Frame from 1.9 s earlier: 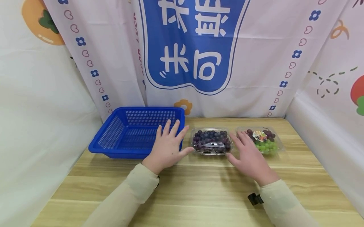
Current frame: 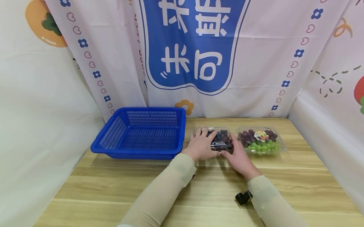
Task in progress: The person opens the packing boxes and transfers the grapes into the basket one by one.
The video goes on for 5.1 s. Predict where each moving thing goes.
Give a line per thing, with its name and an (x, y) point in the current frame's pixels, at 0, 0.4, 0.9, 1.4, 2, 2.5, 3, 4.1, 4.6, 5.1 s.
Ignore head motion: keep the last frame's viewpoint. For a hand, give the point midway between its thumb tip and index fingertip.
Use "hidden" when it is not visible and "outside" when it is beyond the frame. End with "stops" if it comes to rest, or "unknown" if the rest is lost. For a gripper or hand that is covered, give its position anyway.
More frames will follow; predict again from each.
left hand: (214, 141) (214, 140) (213, 139) (209, 140) (208, 137) (204, 137) (202, 129) (198, 121) (210, 134) (215, 145)
right hand: (221, 141) (222, 141) (222, 142) (222, 141) (227, 140) stops

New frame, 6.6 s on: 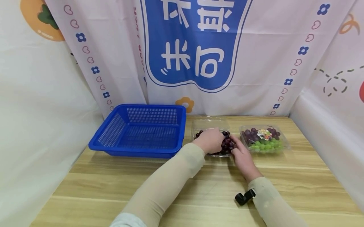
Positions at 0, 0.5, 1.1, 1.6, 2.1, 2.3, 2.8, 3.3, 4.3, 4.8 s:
bunch of red grapes: (224, 146) (224, 145) (219, 134) (215, 134) (207, 122) (202, 118) (177, 107) (167, 118) (168, 129) (169, 131)
left hand: (215, 143) (217, 139) (210, 128) (207, 125) (195, 109) (189, 105) (170, 92) (162, 104) (165, 117) (168, 120)

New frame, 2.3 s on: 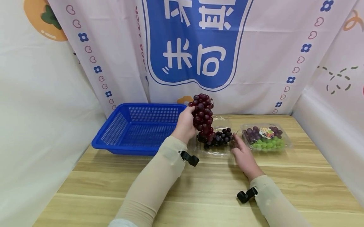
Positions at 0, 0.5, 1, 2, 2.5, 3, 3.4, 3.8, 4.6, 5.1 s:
bunch of red grapes: (203, 116) (176, 106) (166, 118) (170, 127) (170, 128) (170, 130) (171, 131) stops
left hand: (191, 104) (172, 91) (164, 103) (166, 116) (169, 119) (170, 119) (170, 115) (170, 114) (179, 109) (193, 110)

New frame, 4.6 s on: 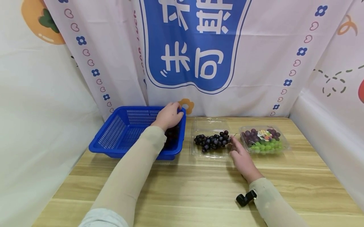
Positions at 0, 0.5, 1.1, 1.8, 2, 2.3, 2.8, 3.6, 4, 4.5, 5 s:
bunch of black grapes: (212, 141) (212, 141) (212, 141) (212, 141) (212, 141) (212, 141) (219, 141) stops
left hand: (177, 111) (191, 112) (206, 121) (215, 129) (216, 130) (216, 134) (214, 137) (215, 139) (215, 141) (217, 144) (218, 143)

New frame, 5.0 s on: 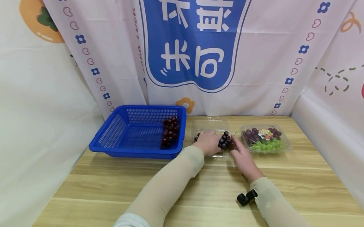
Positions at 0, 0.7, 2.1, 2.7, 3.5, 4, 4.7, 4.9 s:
bunch of black grapes: (221, 141) (220, 142) (223, 130) (217, 116) (195, 104) (179, 104) (161, 110) (158, 114)
left hand: (218, 142) (216, 140) (223, 128) (217, 116) (195, 92) (180, 89) (160, 99) (156, 103)

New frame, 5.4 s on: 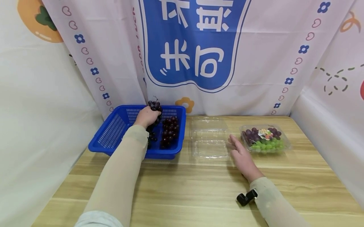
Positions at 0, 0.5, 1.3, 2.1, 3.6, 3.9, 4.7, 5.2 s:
bunch of black grapes: (154, 120) (153, 122) (154, 128) (155, 130) hidden (156, 134) stops
labeled clear box of green and purple grapes: (265, 139) (265, 139) (265, 139) (265, 139) (265, 139) (265, 139) (261, 141) (255, 142)
left hand: (152, 110) (152, 114) (153, 123) (152, 122) (186, 106) (211, 116) (248, 137) (253, 144)
right hand: (225, 141) (225, 141) (226, 141) (226, 142) (224, 135) (243, 127) (268, 132) (259, 133)

